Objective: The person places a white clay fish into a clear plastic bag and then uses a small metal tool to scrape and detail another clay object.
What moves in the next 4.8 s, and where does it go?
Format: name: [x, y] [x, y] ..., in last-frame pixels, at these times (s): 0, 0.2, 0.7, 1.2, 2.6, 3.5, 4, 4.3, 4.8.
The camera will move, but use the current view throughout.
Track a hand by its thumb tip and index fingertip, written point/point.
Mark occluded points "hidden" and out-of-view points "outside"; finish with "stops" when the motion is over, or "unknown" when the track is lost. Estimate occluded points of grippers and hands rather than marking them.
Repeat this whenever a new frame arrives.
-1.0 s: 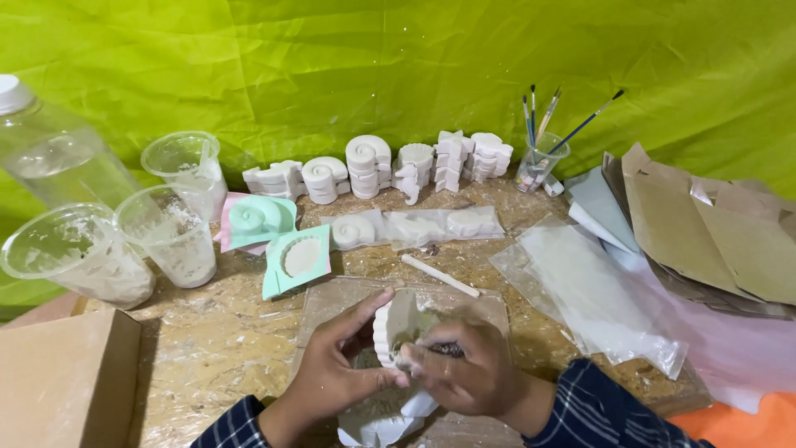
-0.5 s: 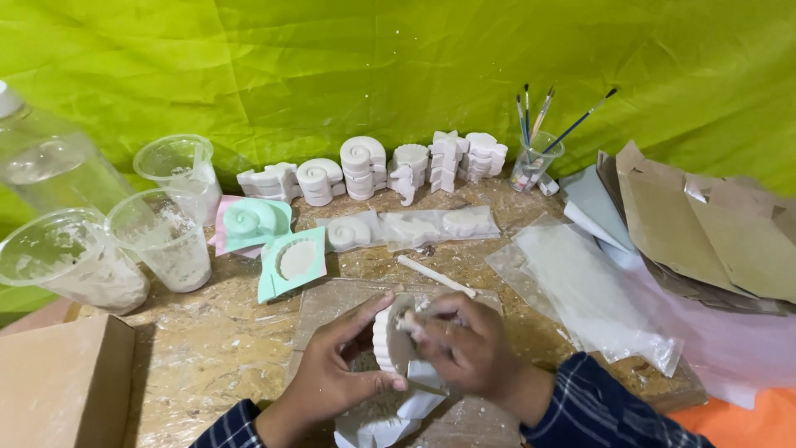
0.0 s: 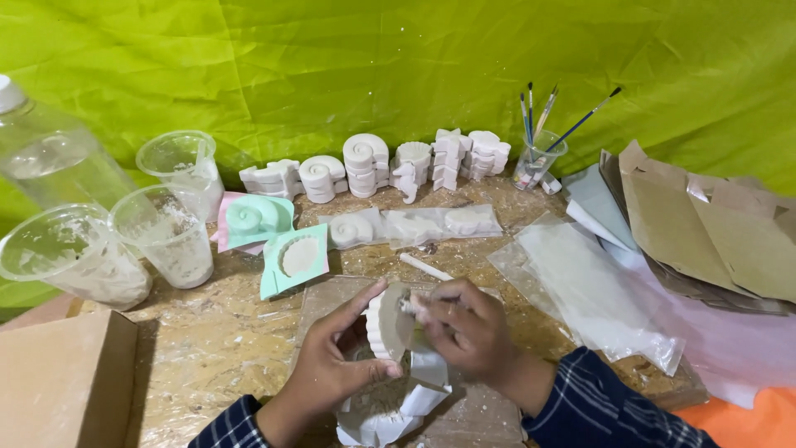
white scalloped clay shell: [388, 324] [385, 319] [377, 311] [377, 310] [384, 321] [352, 298] [355, 292] stops
small metal scraping tool: [414, 309] [412, 308] [408, 317] [406, 332] [428, 294] [422, 289] [401, 307] [401, 309] [400, 316]
left hand: [400, 374]/[384, 282] [401, 367]/[378, 277] [395, 362]/[370, 273] [390, 360]/[364, 275] [392, 370]/[376, 280] [304, 284]/[354, 268] [367, 319]/[355, 263] [365, 319]/[360, 267] [372, 324]/[363, 267]
right hand: [423, 316]/[422, 301] [422, 313]/[421, 301] [414, 326]/[412, 310] [413, 339]/[411, 324] [428, 299]/[434, 294] [420, 302]/[414, 272] [411, 314]/[397, 298] [411, 317]/[400, 302] [409, 325]/[400, 307]

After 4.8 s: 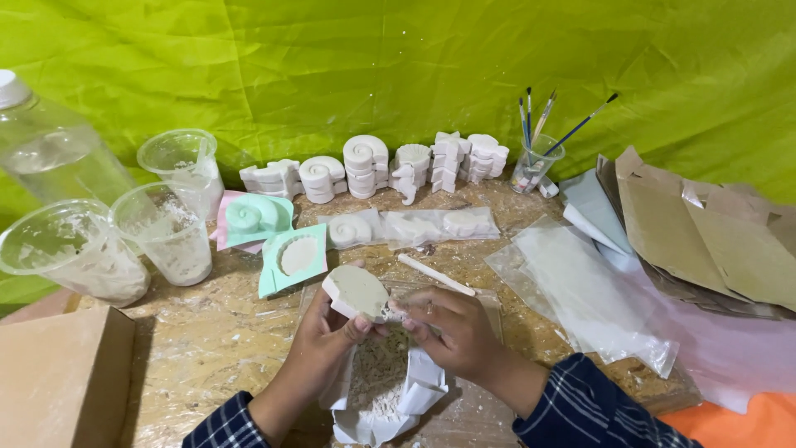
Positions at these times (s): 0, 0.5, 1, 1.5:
white scalloped clay shell: [356, 294] [358, 295] [362, 300] [367, 305]
left hand: [369, 323]/[360, 267] [377, 324]/[358, 268] [388, 339]/[359, 269] [393, 347]/[368, 273]

